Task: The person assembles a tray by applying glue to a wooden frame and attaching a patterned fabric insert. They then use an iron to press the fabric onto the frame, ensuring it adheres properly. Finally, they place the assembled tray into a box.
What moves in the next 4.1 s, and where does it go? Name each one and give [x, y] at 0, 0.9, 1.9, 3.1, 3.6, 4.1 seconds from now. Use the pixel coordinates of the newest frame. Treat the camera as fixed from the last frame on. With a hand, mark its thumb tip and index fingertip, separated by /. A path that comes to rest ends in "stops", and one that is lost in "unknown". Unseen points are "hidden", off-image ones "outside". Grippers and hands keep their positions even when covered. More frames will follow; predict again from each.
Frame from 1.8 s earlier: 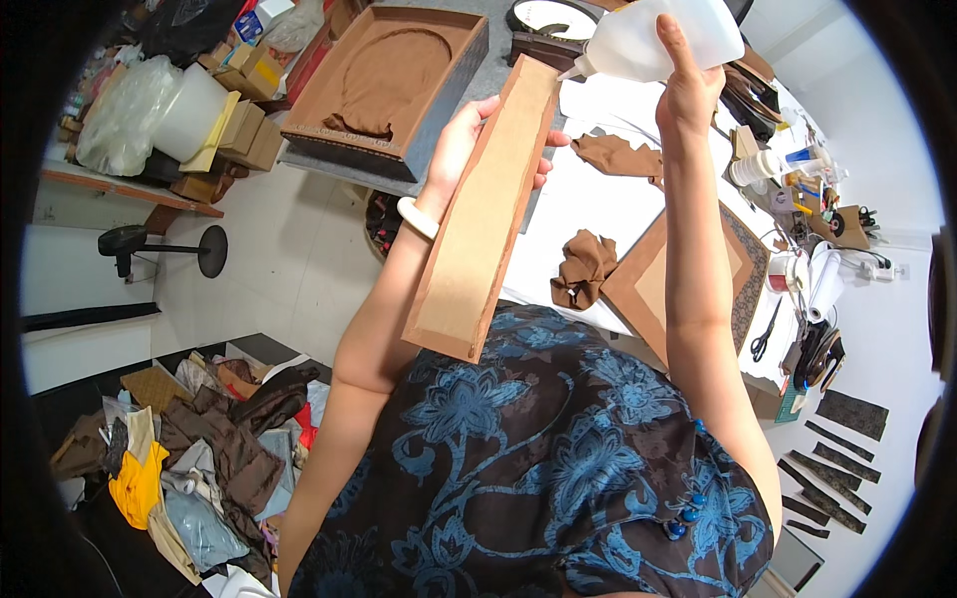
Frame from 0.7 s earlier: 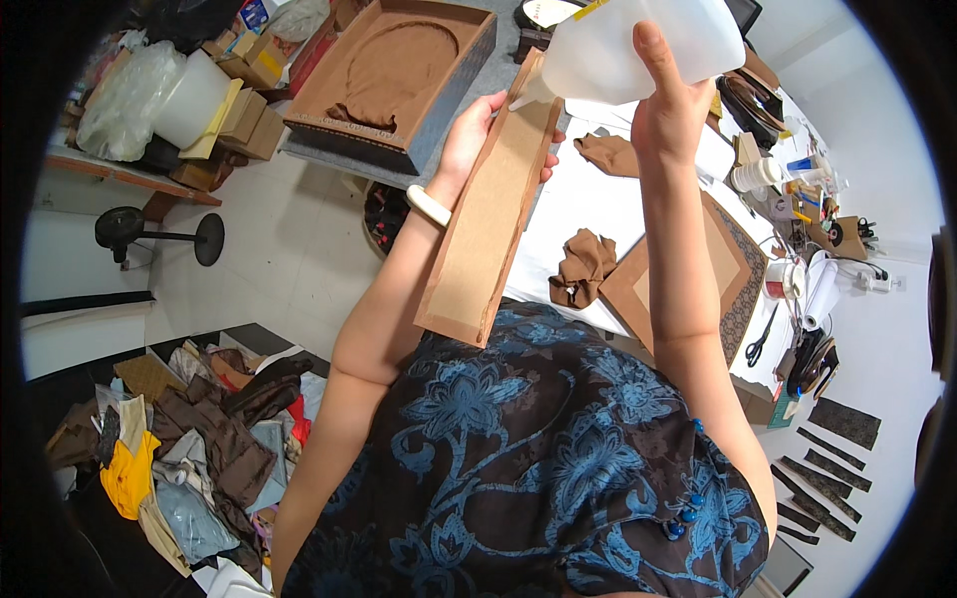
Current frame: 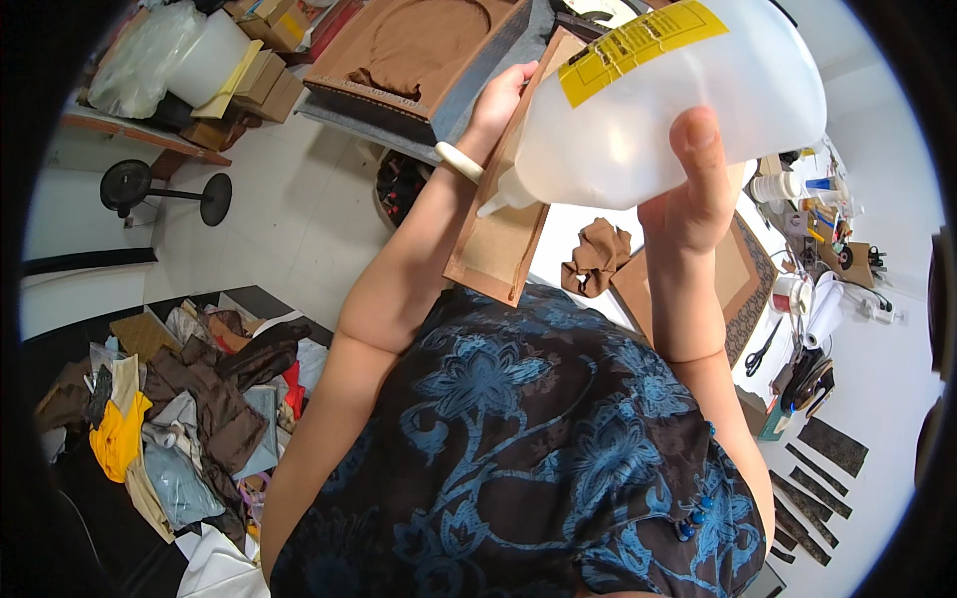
long brown fabric-covered board strip: [508, 161] [522, 164] [460, 152] [445, 73] [232, 91] [212, 74]
translucent glue bottle with yellow label: [665, 105] [687, 109] [595, 117] [570, 102] stops
shallow box lined with brown fabric: [422, 52] [422, 52] [422, 52] [422, 52] [422, 52] [402, 35]
left hand: [526, 67]/[560, 71] [534, 71]/[567, 83] [456, 84]/[500, 96] [438, 106]/[446, 87] [213, 103]/[250, 84] [193, 65]/[215, 44]
right hand: [688, 115]/[678, 50] [669, 134]/[706, 76] [613, 110]/[596, 101] [584, 12]/[582, 7] [379, 70]/[398, 37] [280, 52]/[281, 60]

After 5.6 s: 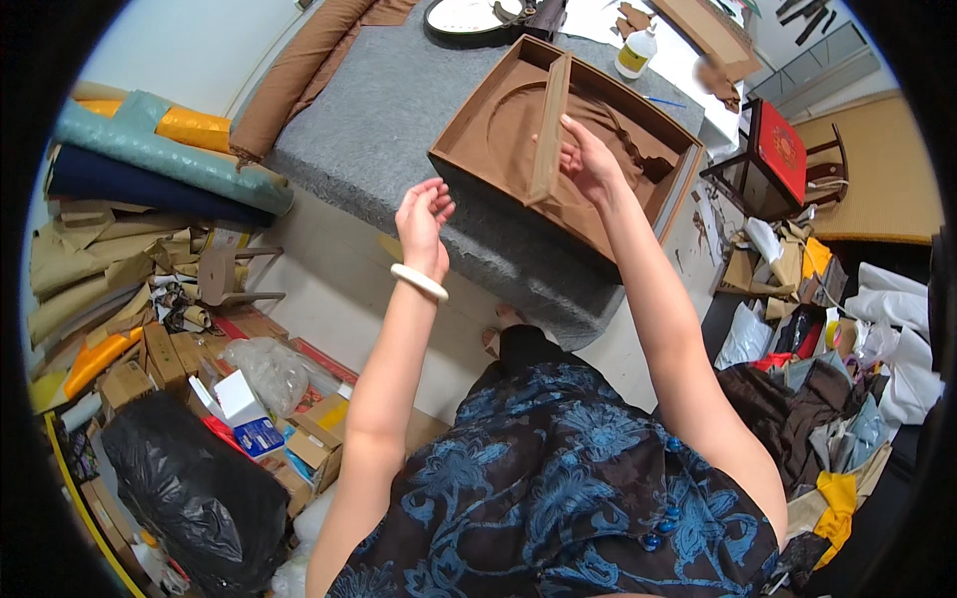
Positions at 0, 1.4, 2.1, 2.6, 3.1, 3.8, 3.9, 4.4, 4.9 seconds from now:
long brown fabric-covered board strip: [550, 129] [492, 100] [498, 106] [494, 102] [494, 106] [495, 111] [491, 110] [489, 118] [486, 118]
shallow box lined with brown fabric: [576, 147] [577, 152] [573, 146] [575, 148] [577, 146] [576, 146] [569, 141] [561, 146] [556, 142]
left hand: [431, 189]/[437, 181] [455, 164]/[452, 157] [457, 162]/[449, 160] [466, 168]/[450, 161] stops
right hand: [565, 117]/[547, 123] [495, 101]/[505, 100] [495, 112]/[505, 113] [493, 110]/[502, 112] [526, 51]/[533, 62] [513, 87]/[520, 91] [480, 139]/[487, 140] [462, 161]/[467, 167] [459, 161]/[466, 164]

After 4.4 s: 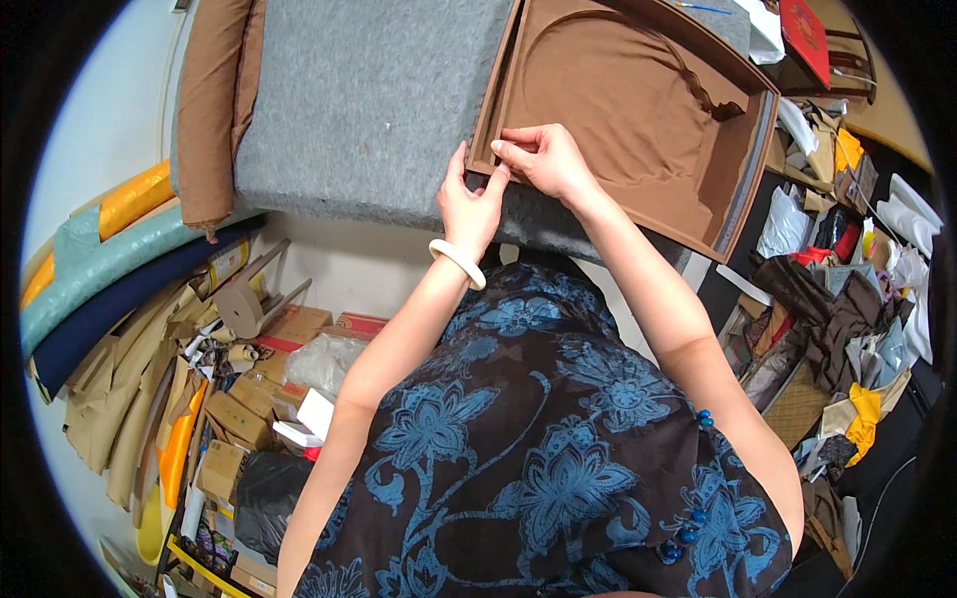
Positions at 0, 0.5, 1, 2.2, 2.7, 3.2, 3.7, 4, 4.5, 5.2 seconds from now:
long brown fabric-covered board strip: [507, 72] [503, 74] [497, 72] [500, 42] [499, 46] [483, 53] [515, 50] stops
shallow box lined with brown fabric: [622, 108] [619, 107] [620, 108] [629, 103] [624, 107] [638, 110] [662, 118] [674, 120] [674, 110] [669, 107]
left hand: [502, 167]/[467, 140] [506, 170]/[467, 141] [504, 172]/[465, 141] [493, 102]/[469, 104] [516, 55]/[478, 52] outside [732, 98]/[723, 79] [749, 104]/[750, 77] [760, 107]/[754, 83] [703, 198]/[675, 211]
right hand: [494, 146]/[497, 143] [489, 147]/[493, 138] [479, 145]/[488, 134] [475, 19]/[537, 3] [640, 48]/[682, 40] [731, 156]/[749, 159] [757, 220]/[755, 207] [757, 268]/[757, 262] [765, 210]/[763, 196] [751, 66]/[738, 49]

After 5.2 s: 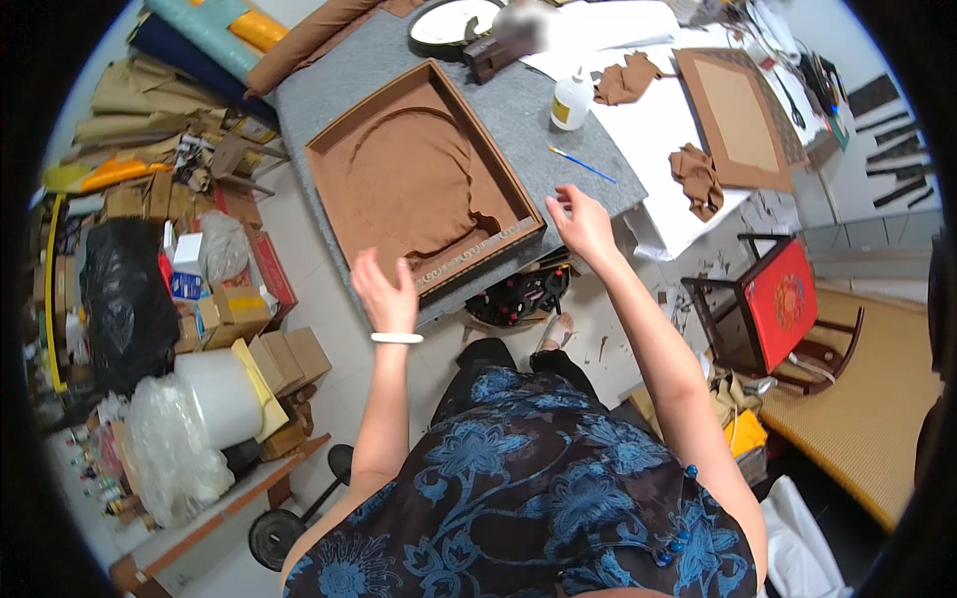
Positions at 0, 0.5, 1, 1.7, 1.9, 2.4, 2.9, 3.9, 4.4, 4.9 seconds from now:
shallow box lined with brown fabric: [420, 184] [419, 190] [396, 203] [367, 205] [367, 205] [367, 205] [367, 205] [367, 205] [367, 205] hidden
patterned lid panel with brown border: [736, 117] [736, 117] [729, 112] [812, 60] [782, 72] [522, 178] [387, 194] [397, 195] [403, 199] [397, 190]
left hand: [405, 263]/[372, 249] [367, 282]/[352, 278] [376, 293]/[352, 295] [576, 106]/[585, 101] [619, 47]/[632, 43] [456, 263]/[433, 227] [371, 246]/[346, 241] [388, 289]/[368, 282] [392, 303]/[374, 289] [392, 304]/[376, 291]
right hand: [548, 202]/[559, 193] [599, 187]/[597, 186] [739, 170]/[733, 180] [796, 142]/[801, 129] [778, 156]/[771, 133] [624, 165]/[616, 152] [503, 166]/[504, 157] [544, 200]/[544, 188] [538, 213]/[539, 195] [537, 221]/[542, 195]

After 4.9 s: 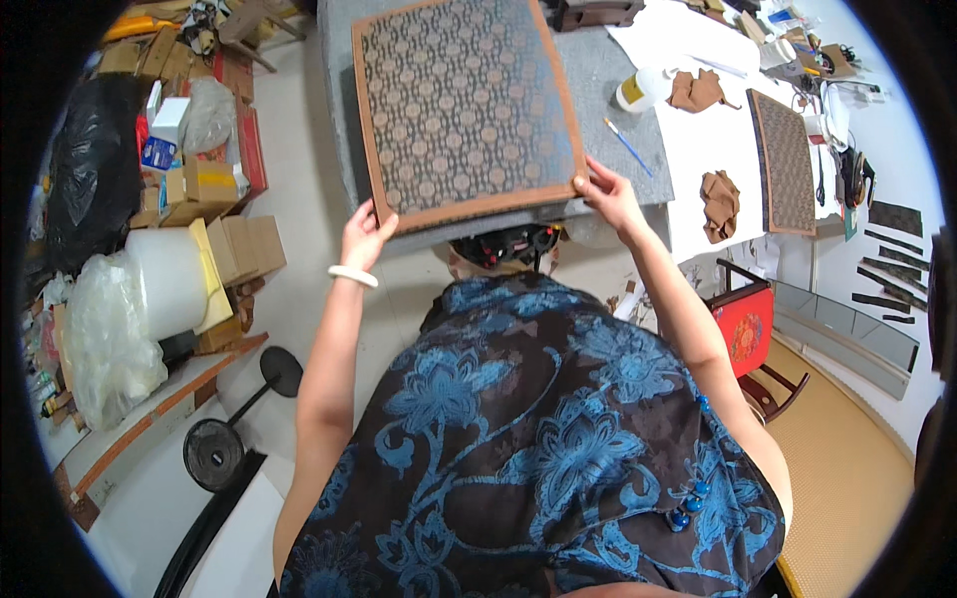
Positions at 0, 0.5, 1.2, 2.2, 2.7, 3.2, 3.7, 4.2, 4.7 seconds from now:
patterned lid panel with brown border: [464, 105] [467, 99] [465, 117] [467, 116] [466, 126] [469, 116] [466, 132] [472, 122] [459, 113]
left hand: [393, 219]/[375, 200] [389, 207]/[372, 193] [356, 32]/[354, 36] [402, 226]/[396, 214] [402, 230]/[386, 215] [406, 223]/[393, 211] [405, 227]/[390, 219] [405, 222]/[393, 215] [452, 210]/[424, 160]
right hand: [572, 185]/[581, 161] [575, 172]/[584, 148] outside [581, 176]/[588, 159] [577, 189]/[586, 166] [572, 192]/[583, 186] [570, 193]/[578, 192] [573, 190]/[581, 186] [529, 202]/[543, 152]

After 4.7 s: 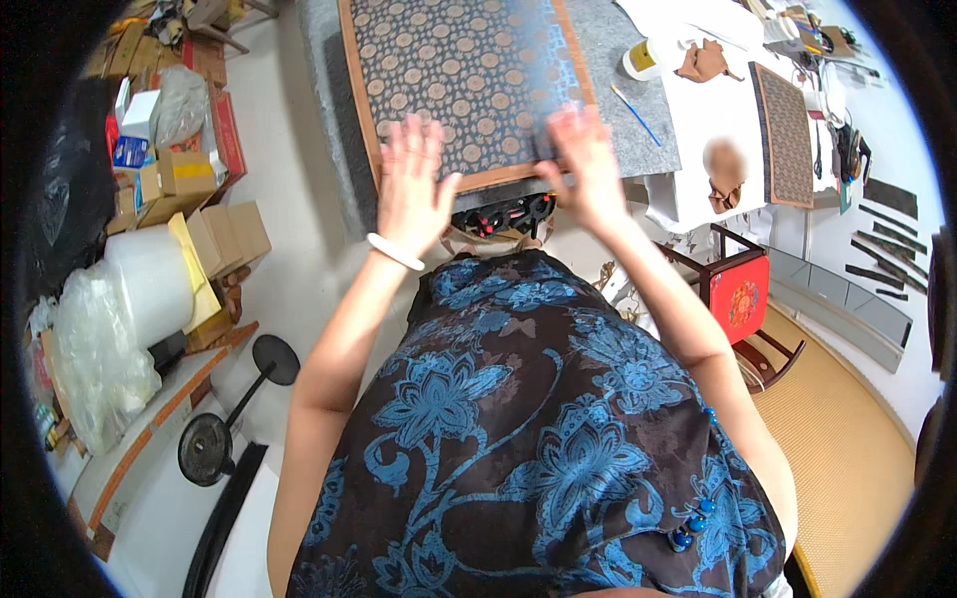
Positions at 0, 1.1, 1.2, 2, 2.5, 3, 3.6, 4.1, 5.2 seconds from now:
left hand: [458, 181]/[425, 128] [399, 184]/[370, 157] [395, 186]/[371, 162] [455, 183]/[437, 152] [457, 189]/[442, 162] [459, 190]/[445, 155] [480, 170]/[452, 123] [498, 172]/[462, 112] [448, 162]/[421, 114]
right hand: [541, 171]/[557, 118] [588, 153]/[590, 132] [590, 155]/[589, 136] [530, 173]/[536, 166] [496, 174]/[482, 159] [486, 193]/[475, 183] [581, 152]/[586, 149] [554, 209]/[559, 204] [618, 212]/[617, 208]

